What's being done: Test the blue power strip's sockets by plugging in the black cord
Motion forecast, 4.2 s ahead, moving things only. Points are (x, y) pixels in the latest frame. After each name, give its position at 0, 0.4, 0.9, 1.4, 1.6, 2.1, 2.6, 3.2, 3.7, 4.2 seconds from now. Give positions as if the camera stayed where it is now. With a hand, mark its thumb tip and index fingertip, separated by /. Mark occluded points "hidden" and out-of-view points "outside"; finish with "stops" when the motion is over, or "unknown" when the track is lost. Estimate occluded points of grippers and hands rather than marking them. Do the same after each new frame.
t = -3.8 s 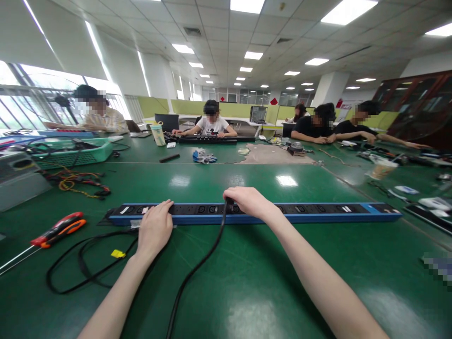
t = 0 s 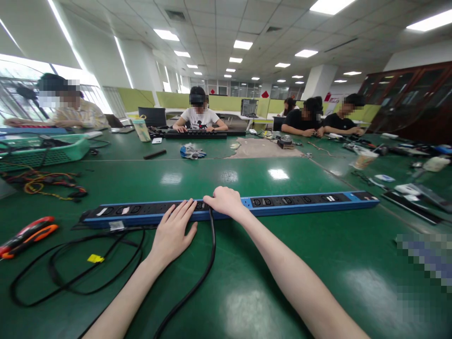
black power cord with plug: (205, 275) (228, 257) (250, 262) (252, 265) (249, 266) (246, 269) (247, 269) (245, 271) stops
right hand: (205, 194)/(214, 202) (230, 179)/(238, 188) (249, 194)/(257, 198) (248, 196)/(252, 194) (247, 196)/(251, 194) (244, 200)/(250, 196) (245, 201)/(250, 198) (246, 202)/(252, 204) stops

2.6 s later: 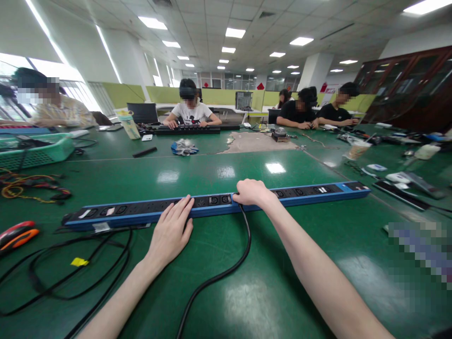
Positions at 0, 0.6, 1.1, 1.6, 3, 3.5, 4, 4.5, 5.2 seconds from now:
black power cord with plug: (236, 266) (234, 267) (232, 268) (232, 268) (261, 253) (276, 257) (273, 257) (272, 259) (270, 263)
left hand: (191, 220)/(196, 199) (222, 215)/(231, 195) (222, 217)/(234, 196) (222, 216)/(233, 197) (223, 216)/(233, 197) (242, 220)/(253, 202) (260, 217)/(270, 198) stops
right hand: (234, 197)/(240, 193) (235, 197)/(242, 200) (235, 194)/(241, 196) (236, 194)/(242, 198) (270, 179)/(281, 187) (277, 189)/(285, 195) (273, 188)/(280, 192) (274, 188)/(281, 194) (272, 191)/(276, 193)

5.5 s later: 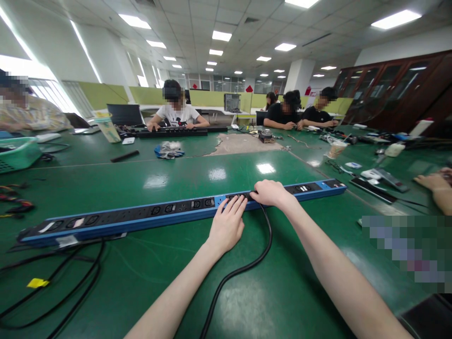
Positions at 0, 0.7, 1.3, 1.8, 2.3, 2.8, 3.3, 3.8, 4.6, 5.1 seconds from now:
black power cord with plug: (252, 264) (253, 262) (254, 264) (253, 262) (278, 246) (275, 253) (272, 260) (267, 262) (266, 229) (247, 235)
right hand: (252, 192)/(258, 192) (252, 192)/(259, 197) (252, 193)/(260, 197) (253, 191)/(260, 197) (287, 171)/(297, 180) (278, 185)/(277, 186) (272, 194)/(265, 192) (265, 190)/(262, 190) (284, 163)/(289, 170) (271, 182)/(275, 182)

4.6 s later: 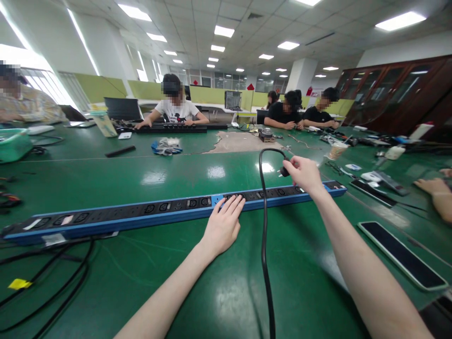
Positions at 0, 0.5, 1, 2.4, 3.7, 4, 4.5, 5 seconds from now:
black power cord with plug: (264, 231) (243, 236) (244, 237) (244, 236) (246, 223) (256, 232) (263, 233) (272, 239)
right hand: (285, 163)/(289, 170) (270, 182)/(274, 182) (267, 187)/(273, 185) (268, 187)/(276, 191) (281, 173)/(289, 177) (296, 182)/(295, 180) (295, 186)/(296, 183) (297, 189)/(294, 185)

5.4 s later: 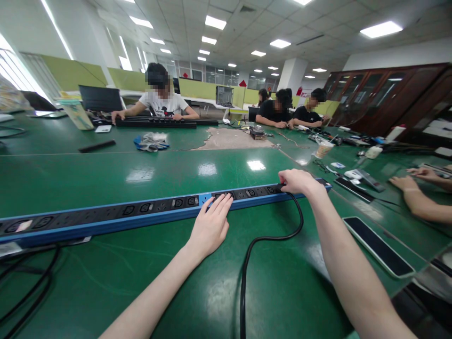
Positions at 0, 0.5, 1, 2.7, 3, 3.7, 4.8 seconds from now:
black power cord with plug: (261, 238) (261, 238) (262, 239) (280, 238) (292, 235) (294, 238) (298, 239)
right hand: (285, 189)/(284, 185) (282, 186)/(283, 183) (281, 188)/(283, 185) (308, 183)/(312, 185) (315, 185)/(314, 182) (307, 185)/(310, 179) (304, 182)/(308, 180)

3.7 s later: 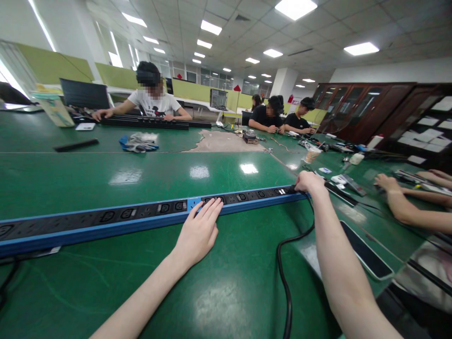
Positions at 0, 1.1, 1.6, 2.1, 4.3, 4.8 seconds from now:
black power cord with plug: (284, 242) (287, 243) (288, 242) (295, 238) stops
right hand: (296, 189)/(299, 183) (294, 186)/(297, 184) (298, 188)/(298, 184) (306, 184)/(308, 181) (300, 187)/(304, 184) (302, 187)/(305, 184)

